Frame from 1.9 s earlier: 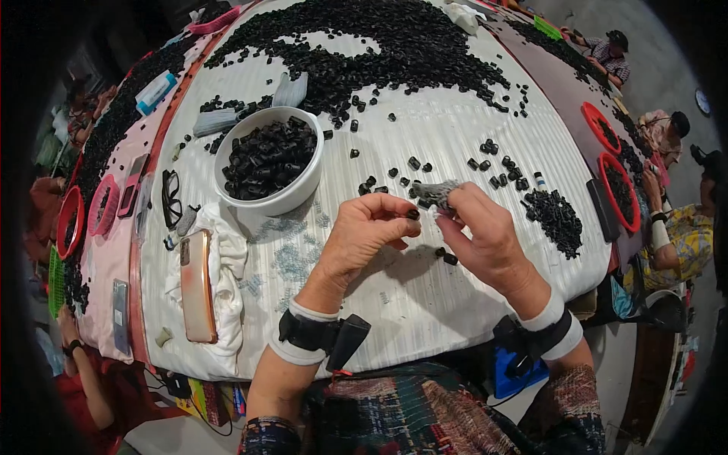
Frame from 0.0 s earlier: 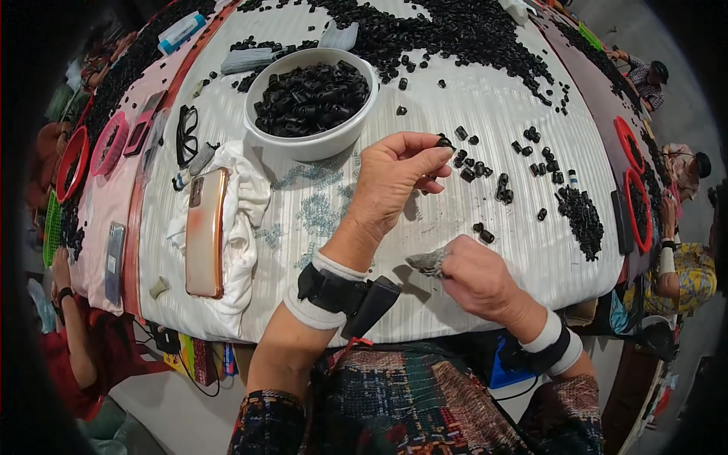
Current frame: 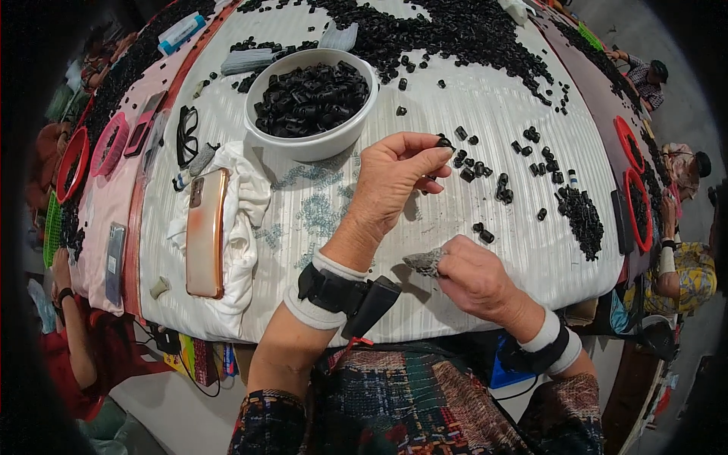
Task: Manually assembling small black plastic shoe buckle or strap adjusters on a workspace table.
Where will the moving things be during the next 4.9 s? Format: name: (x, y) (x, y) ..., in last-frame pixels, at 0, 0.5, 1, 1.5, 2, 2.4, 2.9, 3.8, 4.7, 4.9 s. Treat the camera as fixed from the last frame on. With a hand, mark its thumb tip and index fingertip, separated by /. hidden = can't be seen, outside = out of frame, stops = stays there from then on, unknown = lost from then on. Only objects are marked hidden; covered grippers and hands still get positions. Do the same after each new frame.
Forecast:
small black plastic cord-lock piece: (444, 142) (430, 141) (423, 135) (424, 137) (432, 146) (451, 163) (448, 169) (446, 174) (456, 178) (455, 179)
left hand: (443, 152)/(439, 144) (433, 147)/(427, 141) (426, 141)/(420, 138) (426, 142)/(420, 139) (430, 151)/(426, 146) (453, 172)/(450, 166) (453, 175)/(448, 171) (440, 171)/(445, 172) (448, 170)/(451, 178) (446, 171)/(451, 181)
right hand: (445, 271)/(439, 264) (422, 273)/(420, 259) (457, 191)/(466, 188) (430, 174)/(435, 164) (453, 166)/(457, 150) (467, 159)/(473, 146) (465, 168)/(474, 159) (456, 186)/(469, 157) (454, 189)/(468, 171) (453, 190)/(467, 178)

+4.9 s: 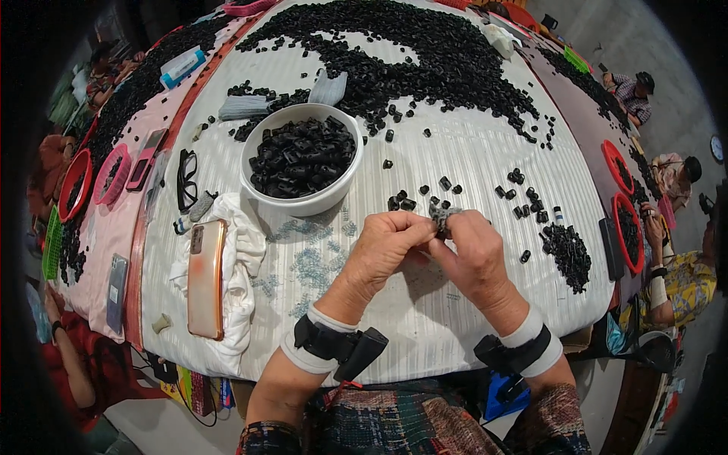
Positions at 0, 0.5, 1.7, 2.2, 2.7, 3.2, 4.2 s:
small black plastic cord-lock piece: (439, 230) (439, 235) (375, 150) hidden hidden hidden hidden
left hand: (430, 223)/(435, 232) (431, 226)/(435, 229) (420, 199)/(432, 213) (405, 196)/(413, 198) (396, 191)/(401, 197) (392, 195)/(397, 200) (408, 203)/(409, 200)
right hand: (438, 240)/(450, 228) (439, 237)/(454, 223) (393, 142)/(389, 137) (446, 153)/(445, 147) (450, 213)/(445, 200) (446, 186)/(445, 174) (456, 242)/(458, 231)

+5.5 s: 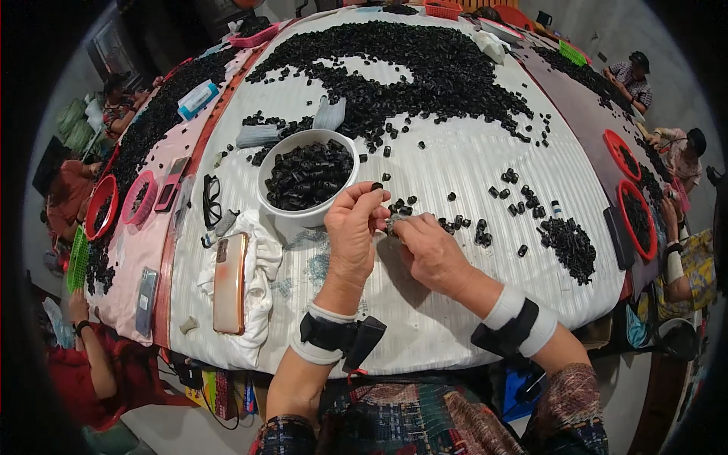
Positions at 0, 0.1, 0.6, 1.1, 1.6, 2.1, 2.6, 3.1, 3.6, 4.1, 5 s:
small black plastic cord-lock piece: (377, 188) (371, 189) (379, 207) (385, 214) (419, 245) (425, 250) (427, 251) (425, 247) stops
left hand: (373, 191)/(372, 186) (369, 193)/(368, 187) (375, 213)/(376, 206) (381, 221)/(382, 213) (414, 253)/(414, 242) (422, 262)/(422, 246) (423, 262)/(423, 247) (421, 257)/(422, 244) (419, 254)/(421, 240) unknown
right hand: (404, 248)/(397, 234) (398, 249)/(389, 236) (461, 248)/(458, 239) (425, 269)/(416, 258) (445, 237)/(447, 217) (437, 251)/(441, 236) (440, 252)/(445, 243) (443, 250)/(445, 239) (444, 249)/(441, 236) (457, 266)/(450, 257) (436, 241)/(443, 232)

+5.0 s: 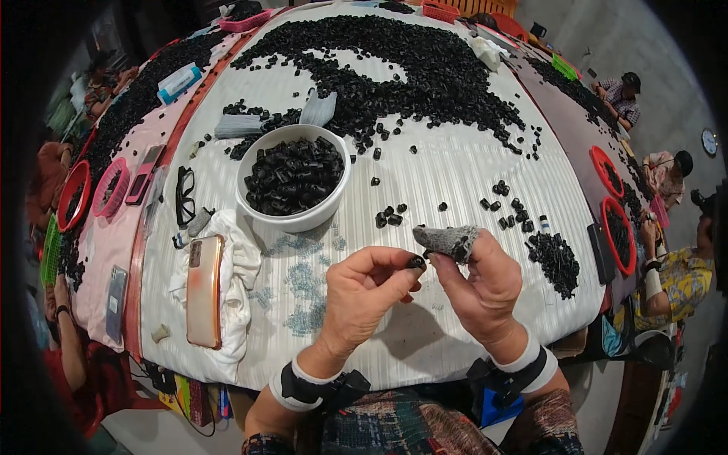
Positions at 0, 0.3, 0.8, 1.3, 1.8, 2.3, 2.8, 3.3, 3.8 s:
small black plastic cord-lock piece: (416, 263) (414, 262) (417, 263) (419, 264) (416, 267) (419, 270) (419, 277) (404, 240) hidden
left hand: (411, 272)/(411, 258) (408, 273)/(408, 258) (412, 270)/(413, 259) (409, 271)/(412, 264) (408, 272)/(412, 270) (413, 277)/(414, 275) (415, 281)/(416, 279) (396, 252)/(402, 251) (277, 190)/(280, 184)
right hand: (434, 258)/(444, 250) (427, 261)/(437, 255) (436, 265)/(442, 259) (434, 278)/(436, 266) (412, 289)/(428, 269) (420, 290)/(432, 276) (419, 292)/(432, 282) (423, 280)/(440, 262) (443, 245)/(445, 233)

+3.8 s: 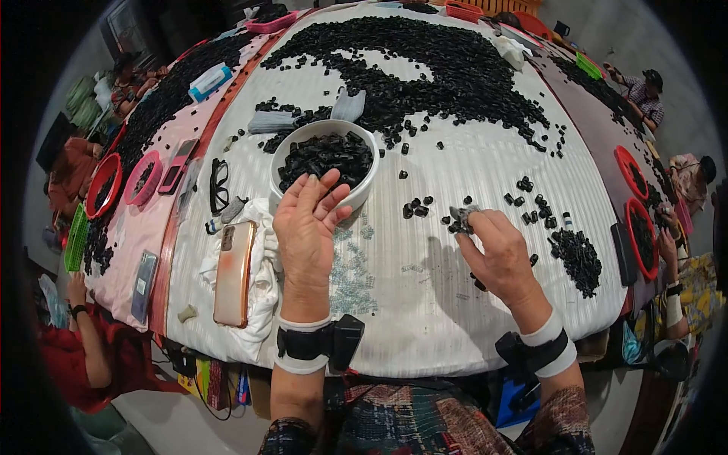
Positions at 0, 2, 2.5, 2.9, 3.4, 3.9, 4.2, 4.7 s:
small black plastic cord-lock piece: hidden (405, 230) (415, 236) (411, 233) (405, 226) (409, 228) (423, 244) (428, 242)
left hand: (311, 179)/(313, 175) (400, 227)/(400, 221) (407, 234)/(408, 225) (402, 228)/(405, 221) (399, 227)/(401, 219) (405, 234)/(406, 226) (421, 251)/(421, 240) (425, 251)/(426, 239)
right hand: (467, 236)/(469, 225) (431, 254)/(430, 229) (489, 245)/(492, 232) (501, 258)/(497, 249) (481, 274)/(478, 266) (465, 302)/(459, 293) (469, 258)/(470, 237) (437, 238)/(433, 211)

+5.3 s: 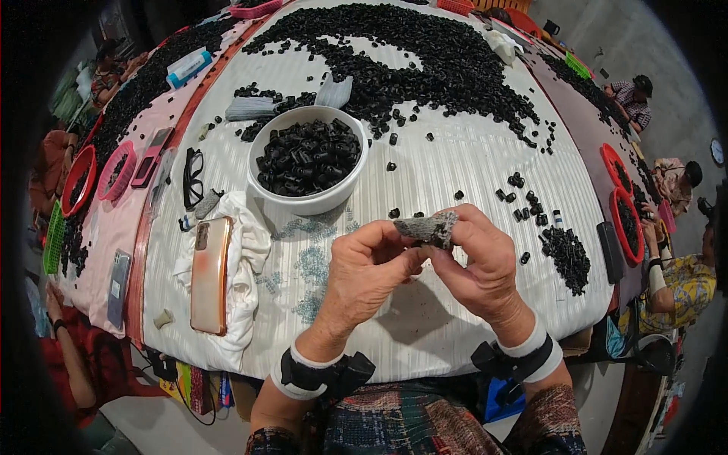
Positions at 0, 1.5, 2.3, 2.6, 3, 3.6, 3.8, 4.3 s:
small black plastic cord-lock piece: (419, 245) (413, 230) (420, 240) (427, 244) (431, 245) (430, 249) (431, 249) (424, 247)
left hand: (422, 253)/(417, 244) (411, 239)/(409, 229) (420, 248)/(417, 236) (425, 253)/(423, 241) (426, 257)/(425, 242) (427, 256)/(426, 246) (427, 256)/(426, 247) (417, 252)/(419, 248)
right hand: (434, 252)/(435, 235) (493, 269)/(496, 260) (468, 281)/(463, 271) (467, 246)/(477, 235) (445, 244)/(457, 233) (445, 257)/(452, 243) (447, 259)/(452, 248) (426, 268)/(445, 242)

